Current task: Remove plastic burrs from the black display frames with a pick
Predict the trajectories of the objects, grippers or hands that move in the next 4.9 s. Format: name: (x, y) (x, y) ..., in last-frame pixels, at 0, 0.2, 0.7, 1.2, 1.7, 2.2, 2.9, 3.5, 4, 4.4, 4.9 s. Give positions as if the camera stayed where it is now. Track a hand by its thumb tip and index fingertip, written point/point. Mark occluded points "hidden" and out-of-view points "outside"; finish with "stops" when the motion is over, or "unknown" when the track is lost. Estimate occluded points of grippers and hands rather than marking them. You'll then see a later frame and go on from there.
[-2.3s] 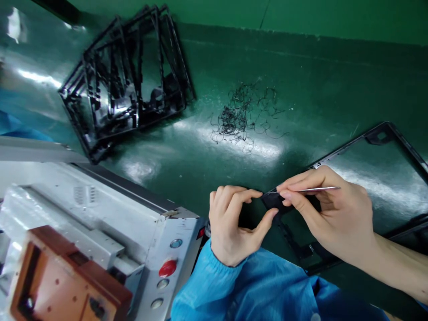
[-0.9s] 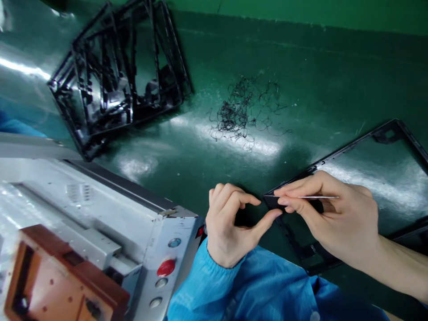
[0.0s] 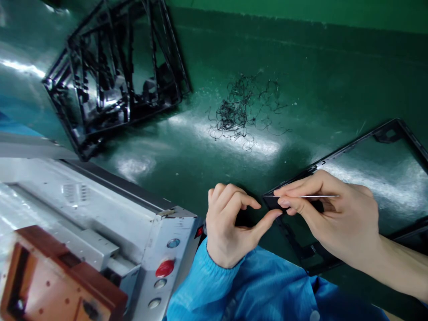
left hand: (277, 205)/(257, 211) (277, 205)/(257, 212) (277, 205)/(257, 213) (277, 205)/(257, 214) (277, 205)/(257, 213) (278, 206)/(257, 212) (277, 205)/(259, 200) (276, 205)/(260, 197) (277, 205)/(261, 197) stops

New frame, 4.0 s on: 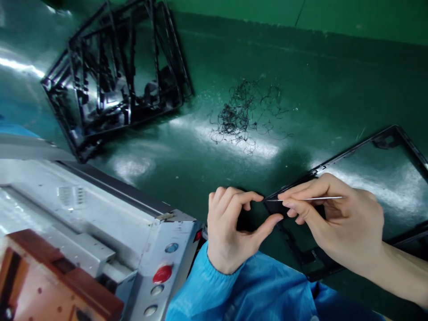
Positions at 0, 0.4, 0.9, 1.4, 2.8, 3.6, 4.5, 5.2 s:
thin metal pick with pink marking: (306, 199) (307, 200) (304, 205) (302, 203) (305, 203) (304, 207) (301, 217) (301, 211)
left hand: (277, 209)/(262, 202) (276, 209)/(263, 203) (273, 210)/(262, 205) (270, 208)/(262, 202) (257, 194)/(260, 201) stops
right hand: (287, 196)/(291, 204) (291, 199)/(294, 205) (289, 201)/(290, 210) (283, 200)/(288, 213) (285, 204)/(294, 214) (284, 206)/(296, 221) (287, 219)/(301, 234) (285, 214)/(300, 228)

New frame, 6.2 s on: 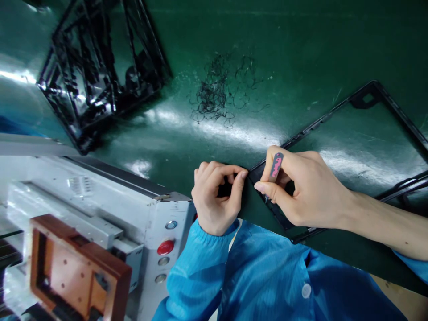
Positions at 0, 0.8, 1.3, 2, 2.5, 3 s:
right hand: (261, 181)/(271, 187) (262, 180)/(271, 186) (260, 184)/(270, 191) (260, 182)/(270, 190) (262, 186)/(271, 195) (262, 188)/(271, 196)

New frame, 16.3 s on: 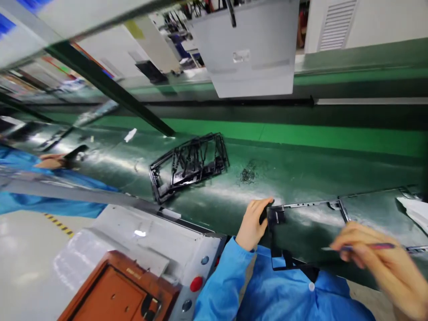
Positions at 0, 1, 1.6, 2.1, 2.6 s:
thin metal pick with pink marking: (359, 247) (282, 215) stops
black plastic display frame: (313, 235) (305, 229) stops
left hand: (270, 215)/(274, 202) (268, 226)/(266, 211) (261, 222)/(266, 212) (268, 218)/(266, 210) (269, 218)/(266, 210)
right hand: (353, 243)/(338, 250) (280, 216)/(272, 211) stops

